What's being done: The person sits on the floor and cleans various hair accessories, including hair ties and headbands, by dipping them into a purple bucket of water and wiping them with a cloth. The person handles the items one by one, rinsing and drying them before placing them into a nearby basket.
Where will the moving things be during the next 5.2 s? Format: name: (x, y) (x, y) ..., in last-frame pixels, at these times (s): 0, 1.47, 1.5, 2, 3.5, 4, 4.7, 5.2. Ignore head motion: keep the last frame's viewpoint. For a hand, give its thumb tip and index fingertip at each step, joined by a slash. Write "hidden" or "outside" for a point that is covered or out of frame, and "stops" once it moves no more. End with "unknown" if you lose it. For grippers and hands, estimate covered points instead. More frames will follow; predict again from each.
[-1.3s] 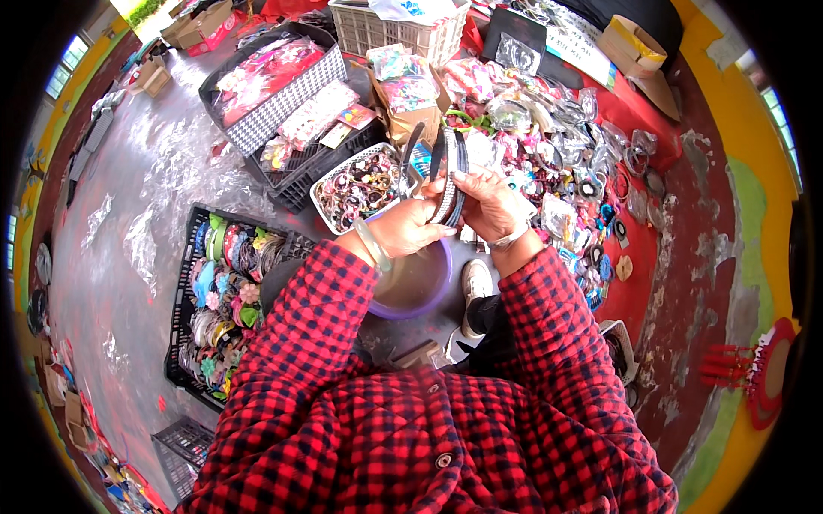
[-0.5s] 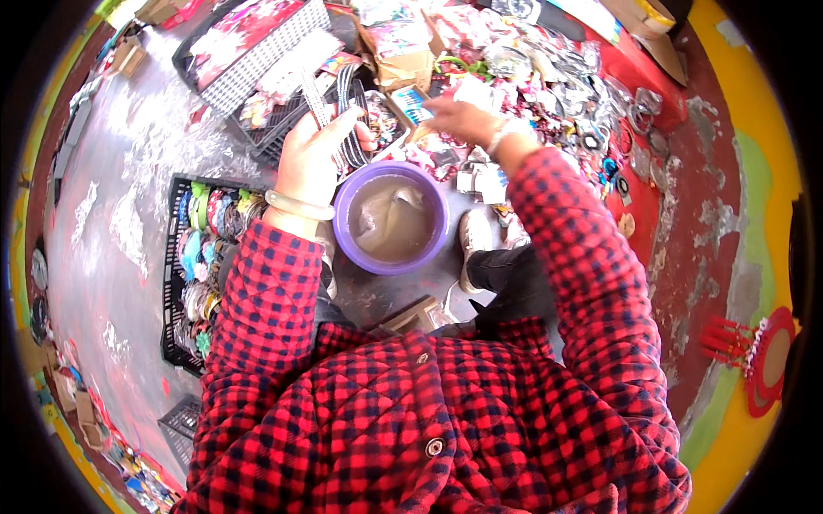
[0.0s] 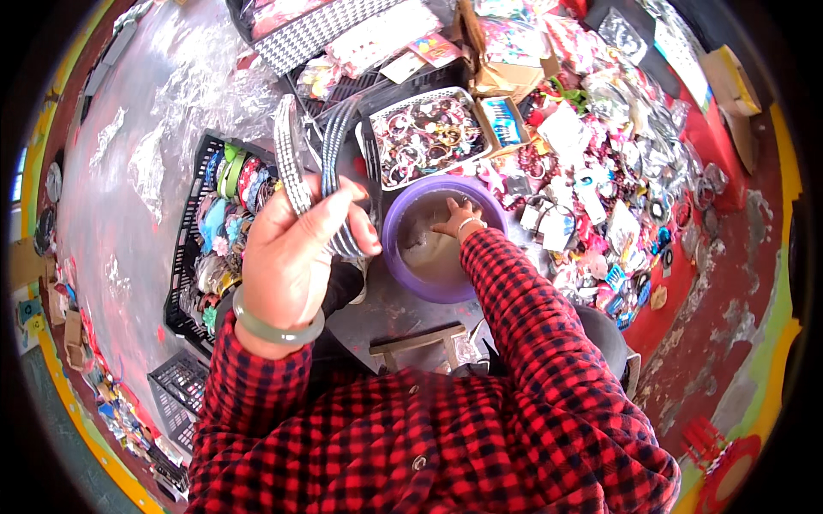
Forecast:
dark blue striped headband: (339, 173) (439, 180) (440, 179) (444, 196) (446, 191) (455, 197) (458, 191) (461, 187)
silver rhinestone headband: (292, 157) (407, 145) (407, 145) (418, 145) (418, 141) (430, 142) stops
grey cloth: (427, 231) (465, 251) (465, 251) (466, 246) (443, 244) (459, 238) (464, 244) (462, 251)
left hand: (330, 197)/(352, 187) (452, 165)/(455, 168) (452, 166)/(455, 169) (460, 164)/(462, 169) (457, 166)/(460, 171) (468, 169)/(474, 178) (473, 172)/(477, 175) (476, 173)/(478, 174)
right hand: (433, 231)/(452, 200) (466, 225)/(460, 217) (464, 226)/(458, 217) (475, 215)/(465, 211) (445, 240)/(450, 225) (461, 228)/(459, 212) (454, 226)/(456, 224) (457, 226)/(454, 236)

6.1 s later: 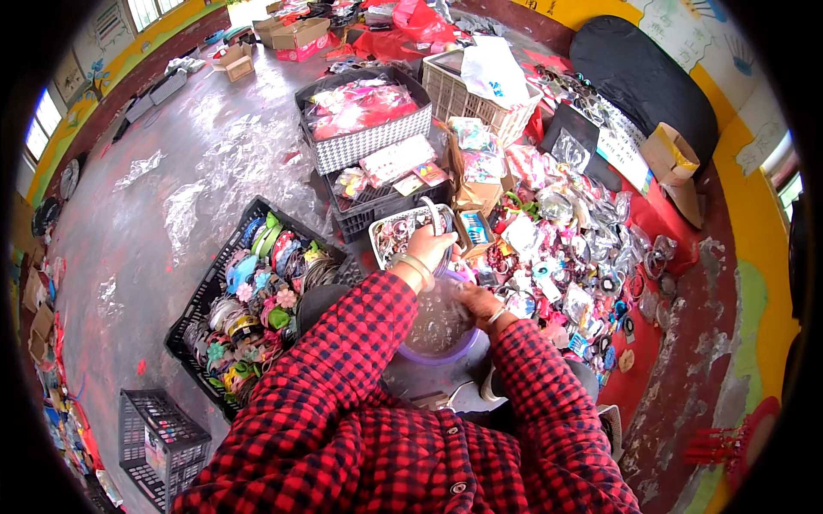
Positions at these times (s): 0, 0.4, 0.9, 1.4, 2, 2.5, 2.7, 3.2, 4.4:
dark blue striped headband: (446, 251) (460, 241) (450, 228) (449, 230) (475, 244) (464, 215) (472, 202) (484, 212) (484, 224)
silver rhinestone headband: (433, 216) (451, 233) (443, 220) (443, 228) (470, 242) (470, 218) (480, 208) (502, 229) (461, 211)
grey cloth: (458, 301) (482, 273) (477, 249) (488, 278) (481, 292) (472, 282) (487, 296) (472, 285) (492, 259)
left hand: (454, 234)/(454, 238) (469, 261)/(470, 254) (459, 246)/(452, 242) (458, 249)/(457, 245) (468, 271)/(466, 256) (467, 246)/(464, 231) (474, 241)/(476, 227) (478, 257)/(476, 250) (476, 245)/(475, 235)
right hand: (449, 291)/(441, 288) (496, 256)/(479, 251) (507, 244)/(501, 248) (513, 258)/(503, 250) (482, 256)/(481, 265) (491, 269)/(486, 278) (494, 261)/(478, 258) (468, 271)/(463, 264) (492, 242)/(474, 235)

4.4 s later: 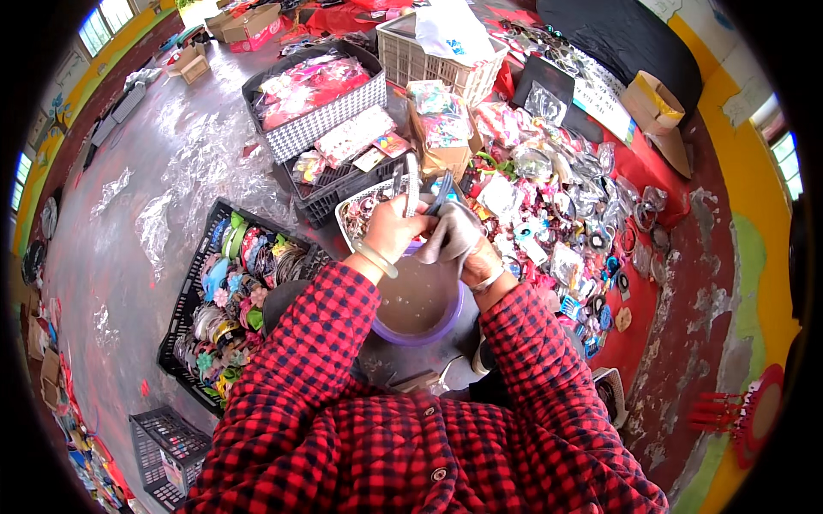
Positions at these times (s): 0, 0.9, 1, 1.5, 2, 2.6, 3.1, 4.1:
dark blue striped headband: (440, 195) (463, 236) (476, 240) (457, 231) (469, 216) (447, 211) (490, 165) (398, 212)
silver rhinestone headband: (411, 185) (453, 209) (458, 216) (447, 203) (441, 201) (430, 195) (378, 173) (377, 173)
grey cloth: (451, 235) (488, 217) (503, 208) (487, 199) (524, 202) (464, 210) (476, 203) (422, 222)
left hand: (433, 221)/(432, 209) (450, 252)/(452, 244) (452, 256)/(455, 249) (451, 247)/(449, 238) (445, 241)/(444, 233) (445, 235)/(443, 226) (407, 189)/(408, 191) (391, 181)/(399, 189)
right hand: (449, 216)/(429, 209) (501, 185)/(492, 188) (521, 183)/(508, 187) (508, 175)/(486, 169) (556, 179)/(545, 177) (466, 186)/(447, 189) (470, 196)/(461, 201) (433, 247)/(424, 235)

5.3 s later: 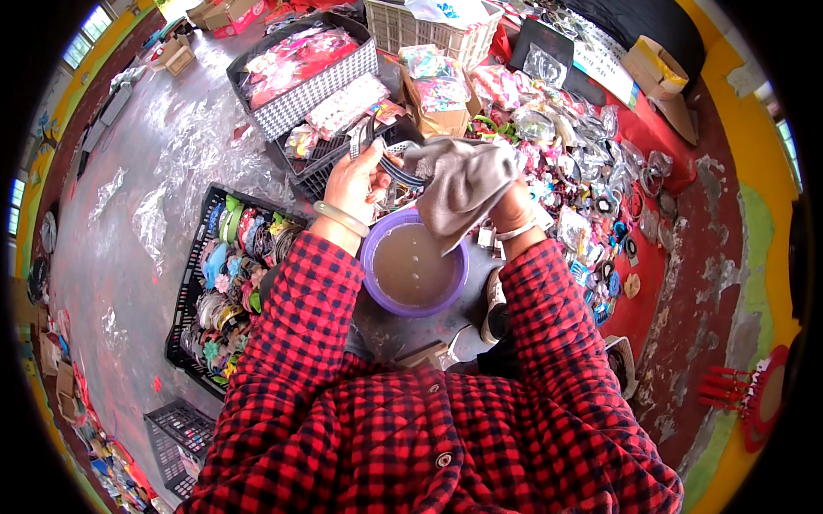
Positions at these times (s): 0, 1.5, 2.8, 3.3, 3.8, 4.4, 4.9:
dark blue striped headband: (399, 172) (394, 178) (412, 193) (402, 176) (412, 178) (362, 155) (449, 155)
silver rhinestone headband: (361, 139) (376, 147) (387, 147) (381, 159) (394, 158) (338, 146) (430, 165)
grey cloth: (463, 182) (421, 207) (497, 161) (431, 212) (433, 211) (469, 200) (456, 188)
left hand: (376, 141)/(386, 156) (385, 150)/(391, 164) (401, 154)/(409, 175) (376, 147)/(387, 157) (400, 157)/(405, 173) (316, 128)/(334, 138) (449, 203)/(456, 187)
right hand: (511, 150)/(482, 140) (433, 211)/(425, 207) (545, 141)/(518, 130) (434, 223)/(421, 215) (434, 200)/(423, 186) (499, 180)/(477, 168) (451, 179)/(443, 167)

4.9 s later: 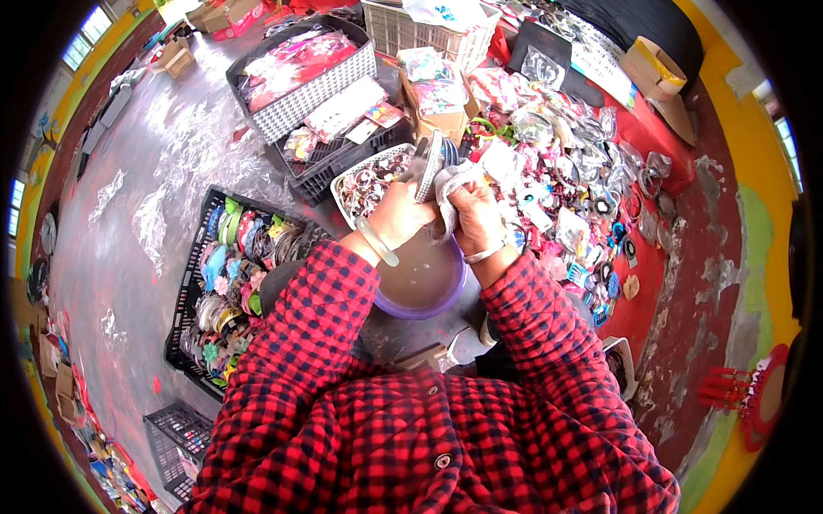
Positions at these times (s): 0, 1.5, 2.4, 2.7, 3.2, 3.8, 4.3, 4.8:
dark blue striped headband: (447, 157) (440, 196) (214, 349) (228, 342) hidden hidden hidden hidden
silver rhinestone headband: (428, 167) (422, 185) (207, 357) (192, 350) (276, 156) (457, 150) (447, 160) (460, 169)
grey cloth: (454, 190) (490, 196) (460, 222) (462, 222) (449, 197) (462, 186) (478, 190) (523, 168)
left hand: (447, 205)/(455, 189) (422, 236)/(418, 219) (237, 347)/(232, 349) (205, 345)/(206, 352) (281, 202)/(290, 195) (459, 211)/(467, 198) (460, 235)/(469, 217) (450, 217)/(444, 205)
right hand: (450, 181)/(441, 169) (497, 157)/(479, 154) (471, 180)/(453, 187) (474, 179)/(454, 183) (492, 174)/(447, 164) (487, 168)/(471, 168) (509, 155)/(496, 157) (565, 146)/(534, 133)

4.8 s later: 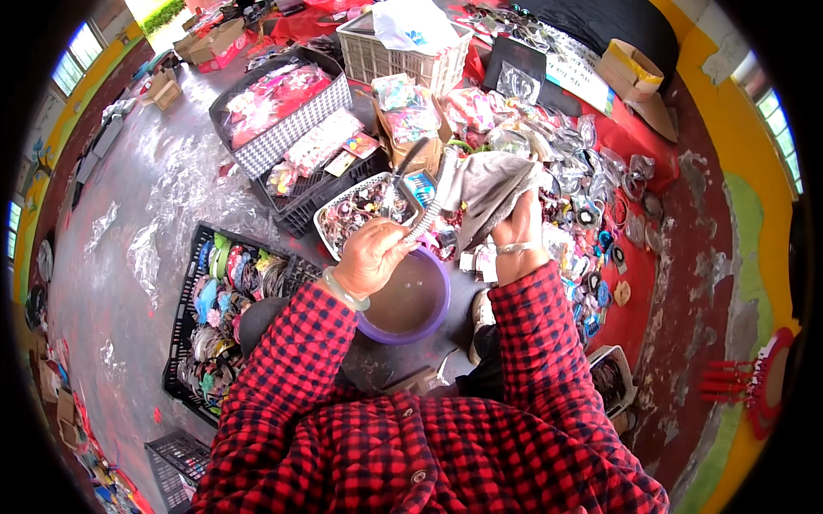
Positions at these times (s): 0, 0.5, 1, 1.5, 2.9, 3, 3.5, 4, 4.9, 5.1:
silver rhinestone headband: (422, 199) (397, 196) (412, 225) (423, 184) (424, 182) (431, 163) (361, 199) (361, 192) (402, 179) (411, 183)
grey cloth: (489, 190) (443, 216) (449, 221) (452, 221) (432, 219) (437, 215) (389, 234) (390, 249) (407, 219) (412, 215)
left hand: (415, 247)/(408, 236) (414, 256)/(421, 251) (415, 245)/(414, 234) (424, 257)/(422, 251) (399, 222)/(400, 218) (370, 197)/(381, 197) (341, 183)/(355, 192) (319, 176)/(325, 193) (411, 234)/(423, 222) (418, 243)/(429, 234)
right hand: (529, 163)/(497, 154) (458, 179)/(446, 188) (469, 179)/(457, 181) (466, 178)/(452, 180) (454, 184)/(439, 190) (437, 188)/(426, 189) (384, 248)/(379, 244) (383, 260)/(378, 256) (419, 208)/(408, 194) (438, 195)/(418, 188)

